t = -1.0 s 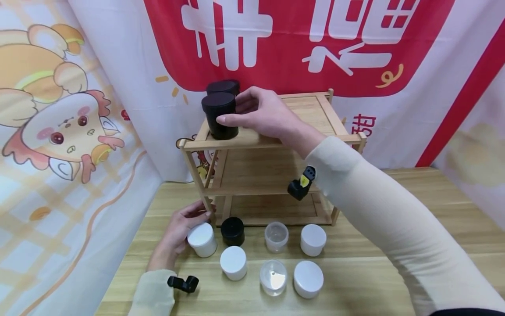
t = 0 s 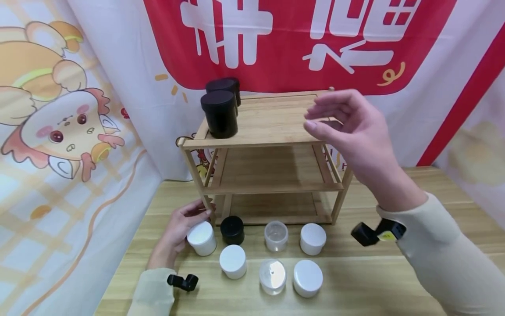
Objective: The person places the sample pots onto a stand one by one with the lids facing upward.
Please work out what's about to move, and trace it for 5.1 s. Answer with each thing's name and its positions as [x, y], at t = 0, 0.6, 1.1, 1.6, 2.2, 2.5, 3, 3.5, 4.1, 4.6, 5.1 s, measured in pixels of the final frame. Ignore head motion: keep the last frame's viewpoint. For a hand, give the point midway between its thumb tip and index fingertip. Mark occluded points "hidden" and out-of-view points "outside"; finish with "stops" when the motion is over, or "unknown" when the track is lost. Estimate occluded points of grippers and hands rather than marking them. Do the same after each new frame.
white lidded jar: [312, 239] [312, 239] [312, 239] [311, 238] [311, 239] [311, 238] [317, 231] [321, 222] [323, 210] [324, 204] [328, 192]
right hand: [308, 113] [324, 197] [315, 224] [309, 232] [305, 236] [305, 237] [311, 229] [316, 220] [317, 207] [318, 201] [322, 189]

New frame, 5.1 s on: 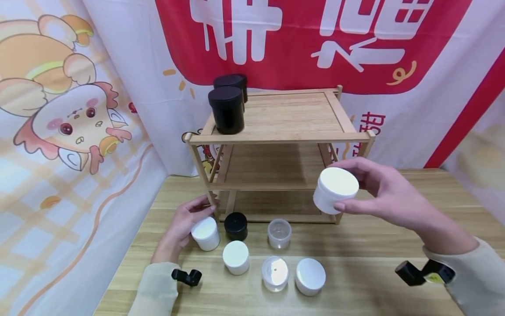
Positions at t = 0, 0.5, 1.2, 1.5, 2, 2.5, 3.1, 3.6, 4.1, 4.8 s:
white lidded jar: [335, 190] [337, 177] [338, 137] [338, 128] [318, 111] [294, 89] [280, 85] [270, 83] [267, 90] [265, 86]
right hand: [328, 187] [330, 173] [332, 132] [333, 124] [312, 106] [287, 82] [272, 77] [262, 77] [259, 85] [257, 81]

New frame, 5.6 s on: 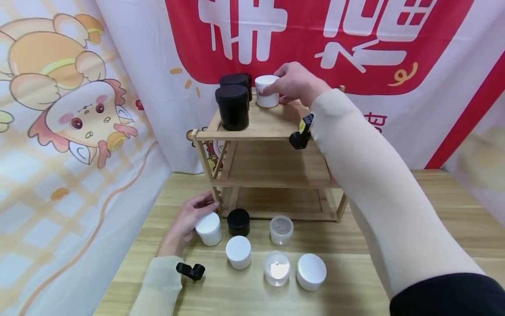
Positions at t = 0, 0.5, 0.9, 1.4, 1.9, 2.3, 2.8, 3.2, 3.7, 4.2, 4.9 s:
right hand: [262, 87] [260, 88] [262, 89] [264, 86] [263, 84] [265, 84] [271, 82] [284, 79] [303, 99] [331, 142] [326, 203]

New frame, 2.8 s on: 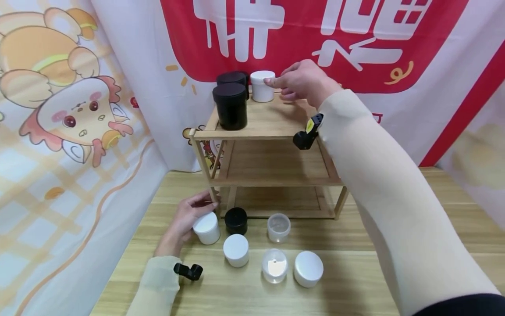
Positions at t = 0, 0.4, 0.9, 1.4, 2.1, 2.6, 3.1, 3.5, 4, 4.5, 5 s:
right hand: [268, 80] [281, 77] [300, 97] [328, 141] [322, 201] [312, 224] [310, 245] [312, 258] [309, 265] [305, 265] [305, 266]

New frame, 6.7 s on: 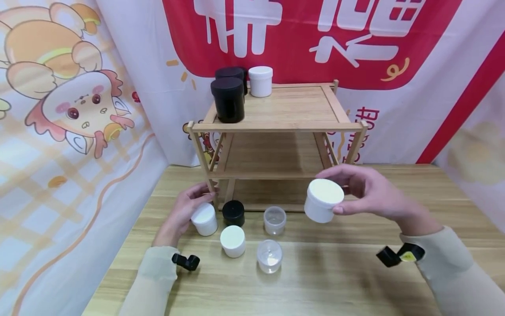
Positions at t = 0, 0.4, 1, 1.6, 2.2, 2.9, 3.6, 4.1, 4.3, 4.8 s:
white lidded jar: [324, 200] [320, 177] [303, 125] [277, 87] [270, 87] [263, 90] [260, 91] stops
right hand: [322, 194] [319, 170] [299, 114] [271, 77] [266, 77] [261, 80] [259, 82] [258, 83] [258, 84] [262, 85]

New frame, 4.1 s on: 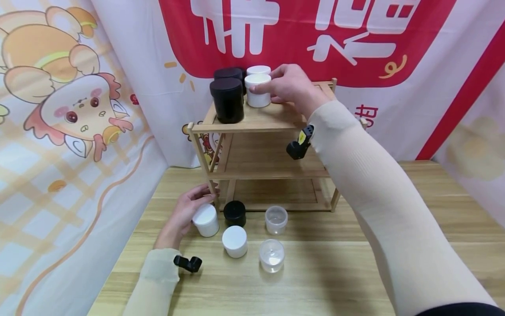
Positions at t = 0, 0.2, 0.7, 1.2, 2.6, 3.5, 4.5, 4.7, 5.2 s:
right hand: [256, 83] [256, 84] [260, 85] [282, 74] [285, 208] [281, 218] stops

